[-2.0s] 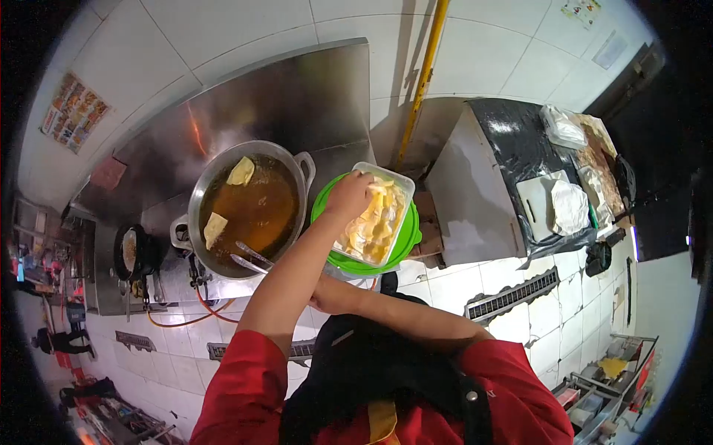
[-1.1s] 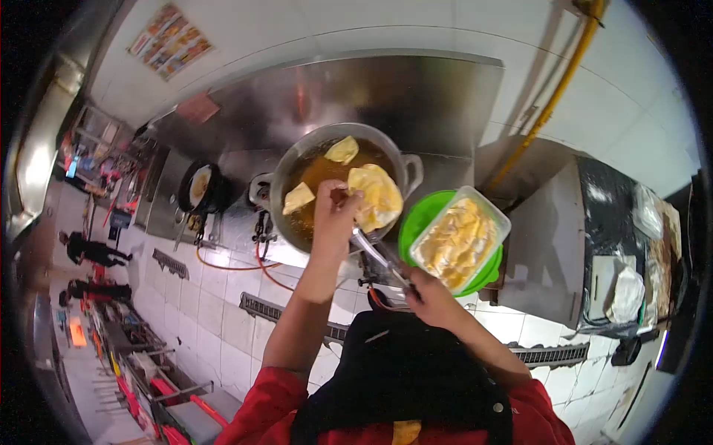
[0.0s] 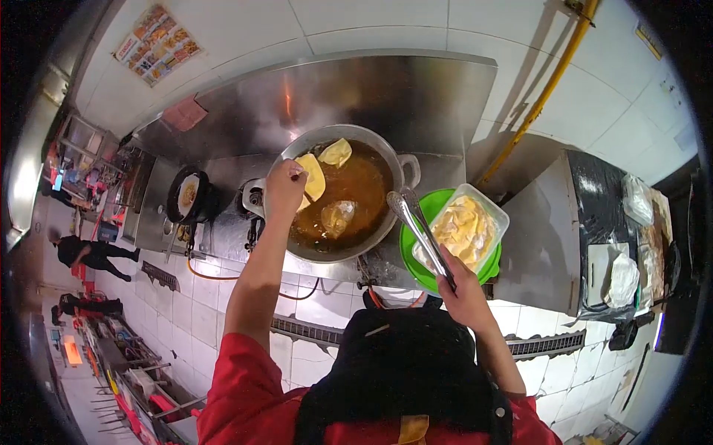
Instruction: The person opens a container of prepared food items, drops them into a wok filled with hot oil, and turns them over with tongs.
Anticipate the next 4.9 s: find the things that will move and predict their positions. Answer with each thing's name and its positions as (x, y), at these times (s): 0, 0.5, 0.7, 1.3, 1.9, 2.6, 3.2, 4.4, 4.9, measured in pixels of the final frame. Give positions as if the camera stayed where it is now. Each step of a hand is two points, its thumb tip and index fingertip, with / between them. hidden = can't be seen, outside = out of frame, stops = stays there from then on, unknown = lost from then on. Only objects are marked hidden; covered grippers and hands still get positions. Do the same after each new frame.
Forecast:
metal tongs: (420, 234) (416, 257) (405, 246) (395, 241) (372, 239) (381, 247) (388, 234) (361, 174) (329, 217)
yellow folded dumpling: (310, 176) (354, 177) (354, 177) (354, 177) (354, 177) (354, 177) (354, 177) (344, 162) (349, 155)
yellow folded dumpling: hidden hidden hidden (479, 204) (293, 217) hidden hidden (321, 219) (325, 216)
yellow folded dumpling: hidden hidden hidden hidden hidden hidden hidden (230, 282) (250, 297)
left hand: (304, 172)/(297, 168) (459, 197)/(458, 191) (469, 213)/(469, 210) (475, 199)/(474, 195) (289, 218)/(285, 212) (475, 220)/(478, 212) (472, 218)/(471, 210) (213, 293)/(215, 287) (231, 306)/(233, 302)
right hand: (444, 277)/(447, 245) (434, 286)/(432, 254) (431, 289)/(427, 261) (434, 286)/(425, 262) (397, 264)/(392, 240) (417, 294)/(412, 273) (420, 274)/(414, 254) (379, 189)/(376, 169) (355, 228)/(346, 212)

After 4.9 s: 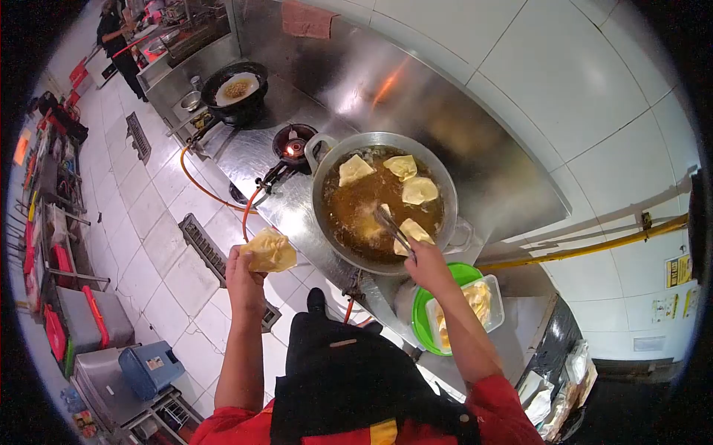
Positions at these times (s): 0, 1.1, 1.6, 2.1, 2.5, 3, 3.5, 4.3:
metal tongs: (394, 230) (437, 258) (427, 272) (431, 278) (431, 275) (433, 279) (440, 273) (409, 224)
yellow folded dumpling: (412, 236) (412, 236) (412, 236) (412, 236) (412, 236) (412, 236) (446, 241) (427, 207)
yellow folded dumpling: (377, 220) (393, 204) stops
yellow folded dumpling: (269, 251) (347, 193) (360, 208) stops
yellow folded dumpling: hidden hidden hidden hidden (472, 312) (513, 285) (401, 223) (384, 240)
left hand: (247, 251)/(252, 248) (366, 194)/(349, 182) (486, 307)/(489, 305) (473, 311)/(484, 305) (464, 311)/(467, 306) (506, 281)/(507, 274) (391, 229)/(392, 223) (280, 345)/(270, 341)
right hand: (413, 257)/(411, 237) (444, 303)/(452, 278) (421, 324)/(425, 308) (429, 325)/(432, 313) (427, 322)/(436, 304) (434, 322)/(442, 299) (442, 311)/(451, 290) (423, 252)/(427, 232)

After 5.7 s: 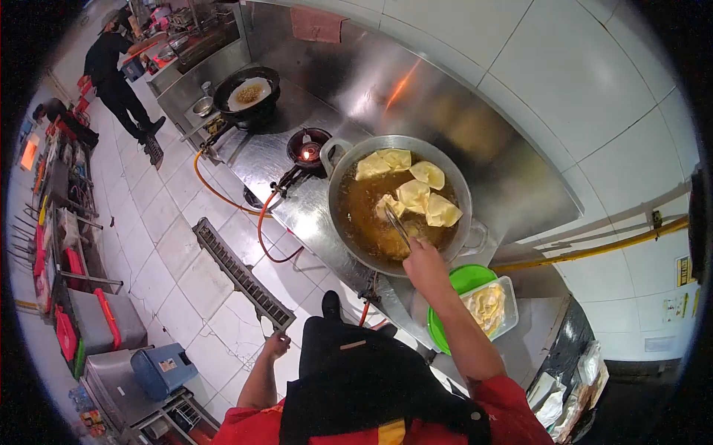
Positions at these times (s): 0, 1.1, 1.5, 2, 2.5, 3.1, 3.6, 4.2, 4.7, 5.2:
metal tongs: (399, 228) (403, 241) (393, 219) (409, 247) (401, 232) (390, 245) (394, 246) (404, 239) (393, 256) (381, 244)
yellow folded dumpling: (389, 207) (417, 230) stops
yellow folded dumpling: (401, 242) (401, 242) (364, 216) (367, 216) (370, 214) (360, 217) (364, 215) (376, 208) (375, 218) (372, 224)
right hand: (411, 258)/(414, 236) (426, 255)/(419, 241) (416, 236)/(411, 226) (432, 266)/(425, 249) (420, 256)/(416, 238) (411, 267)/(407, 247) (417, 268)/(413, 249) (419, 263)/(418, 246) (416, 287)/(413, 264) (399, 272)/(401, 250)

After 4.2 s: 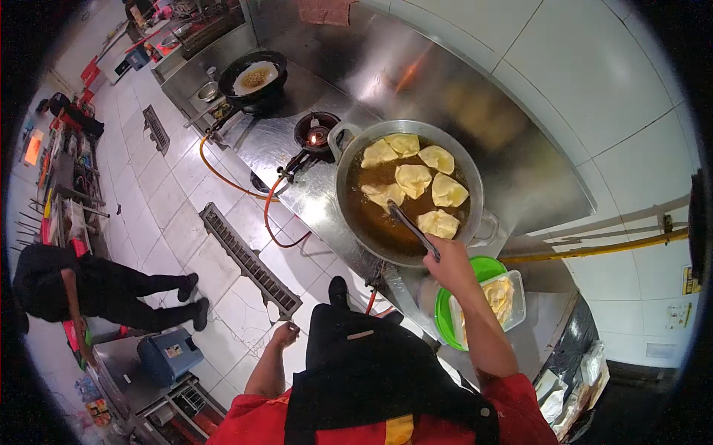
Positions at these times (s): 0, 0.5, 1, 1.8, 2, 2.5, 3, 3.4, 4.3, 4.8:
metal tongs: (413, 229) (401, 247) (389, 233) (394, 229) (420, 239) (433, 277) (424, 269) (434, 276) (448, 277) (453, 275)
yellow folded dumpling: (384, 196) (384, 206) (380, 212) (368, 197) (367, 184) stops
yellow folded dumpling: hidden hidden hidden hidden hidden (486, 320) (502, 309) (459, 221) (427, 227) (427, 227)
left hand: (299, 328)/(296, 329) (298, 328)/(296, 330) (298, 328)/(297, 329) (323, 311)/(320, 309) (485, 313)/(487, 303) (489, 320)/(493, 315) (507, 318)/(507, 310) (459, 217)/(458, 212) (503, 299)/(512, 297) (506, 297)/(509, 292)
right hand: (428, 255)/(427, 237) (424, 279)/(422, 256) (407, 262)/(409, 240) (399, 270)/(407, 249) (418, 292)/(425, 273) (423, 322)/(430, 308) (423, 320)/(429, 302) (433, 313)/(445, 291) (438, 319)/(445, 304) (444, 317)/(448, 308)

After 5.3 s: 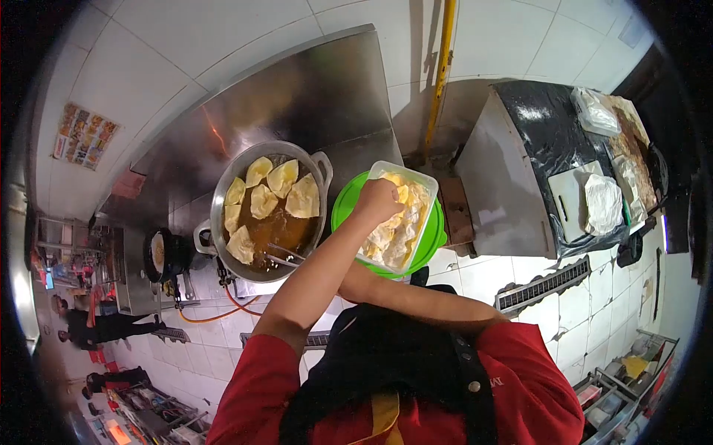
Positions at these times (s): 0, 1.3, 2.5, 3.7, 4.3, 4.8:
metal tongs: (287, 257) (307, 253) (245, 238) (249, 233) (269, 252) (240, 232)
yellow folded dumpling: (265, 236) hidden (226, 244) (220, 236) (220, 236) (226, 234)
yellow folded dumpling: (399, 195) hidden (268, 242) (268, 242) (237, 263) (197, 291)
left hand: (396, 208)/(396, 196) (284, 223)/(281, 209) (312, 348)/(308, 348) (328, 353)/(331, 354) stops
right hand: (322, 283)/(317, 273) (328, 270)/(321, 249) (269, 247)/(263, 232) (269, 240)/(261, 226) (290, 260)/(281, 244) (264, 241)/(255, 226)

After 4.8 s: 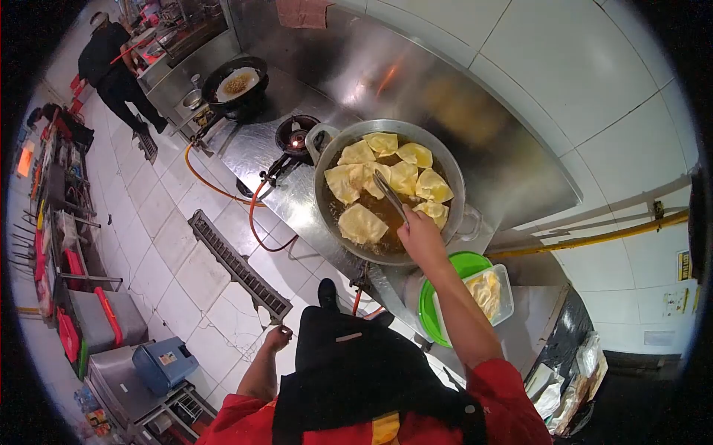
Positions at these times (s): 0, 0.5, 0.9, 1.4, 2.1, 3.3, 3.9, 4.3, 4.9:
metal tongs: (391, 196) (398, 215) (419, 203) (400, 214) (391, 213) (412, 169) (429, 180) (416, 192) (432, 188)
yellow folded dumpling: (344, 182) (344, 182) (344, 182) (344, 182) (358, 194) (339, 189) stops
yellow folded dumpling: (375, 179) (371, 196) (378, 202) (382, 194) (370, 196) stops
left hand: (291, 330)/(290, 332) (290, 337)/(288, 337) (288, 328)/(287, 329) (289, 331)/(287, 333) (289, 327)/(288, 329) (286, 317)/(284, 316) (277, 330)/(277, 331) (278, 313)/(276, 314) (281, 322)/(282, 324)
right hand: (406, 229)/(409, 208) (415, 240)/(415, 223) (431, 225)/(432, 212) (416, 240)/(417, 224) (409, 243)/(409, 224) (421, 193)/(424, 177) (436, 200)/(441, 186) (428, 218)/(433, 201) (442, 215)/(448, 201)

